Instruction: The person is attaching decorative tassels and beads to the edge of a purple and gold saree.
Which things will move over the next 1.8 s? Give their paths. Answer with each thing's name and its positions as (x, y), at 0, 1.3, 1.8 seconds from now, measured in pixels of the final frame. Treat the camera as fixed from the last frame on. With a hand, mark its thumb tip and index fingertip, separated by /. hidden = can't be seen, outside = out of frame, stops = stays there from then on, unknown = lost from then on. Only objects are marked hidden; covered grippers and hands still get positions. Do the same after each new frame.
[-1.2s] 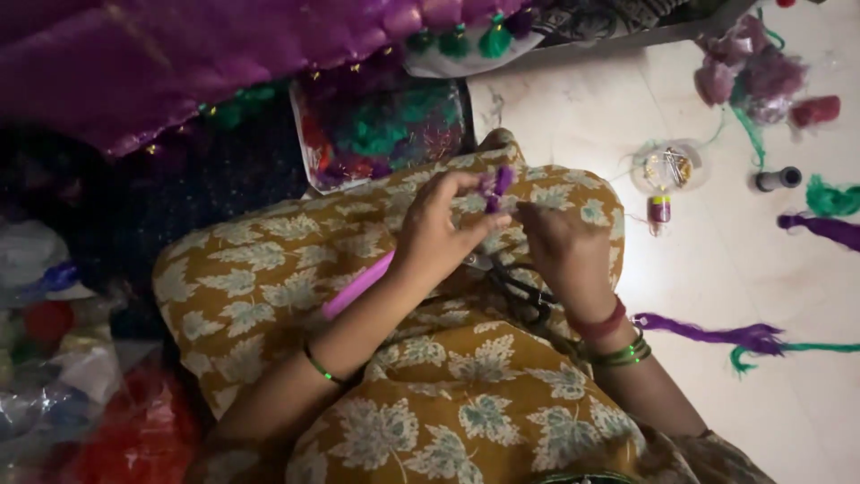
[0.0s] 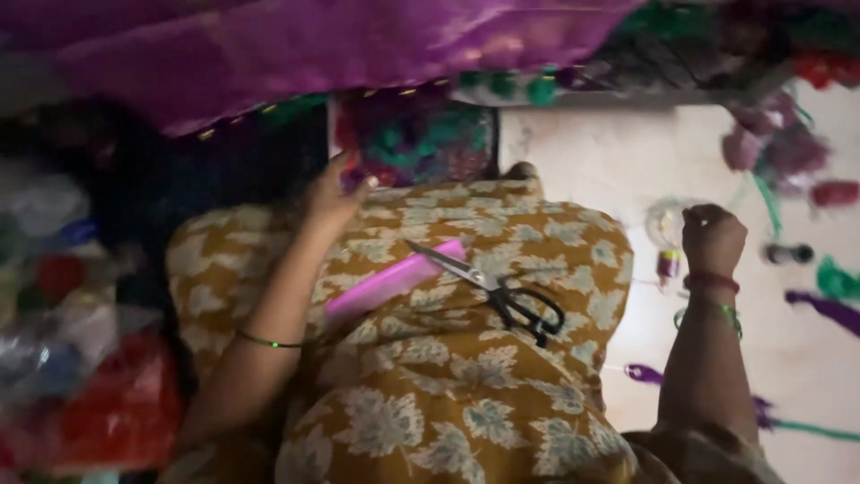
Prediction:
small purple beaded tassel: (353, 177) (310, 126) hidden
black-handled scissors: (494, 288) (508, 285) (557, 295)
left hand: (375, 182)/(347, 153) (309, 101)/(301, 101) (325, 98)/(317, 72)
right hand: (691, 214)/(693, 215) (539, 321)/(534, 294) (594, 329)/(593, 318)

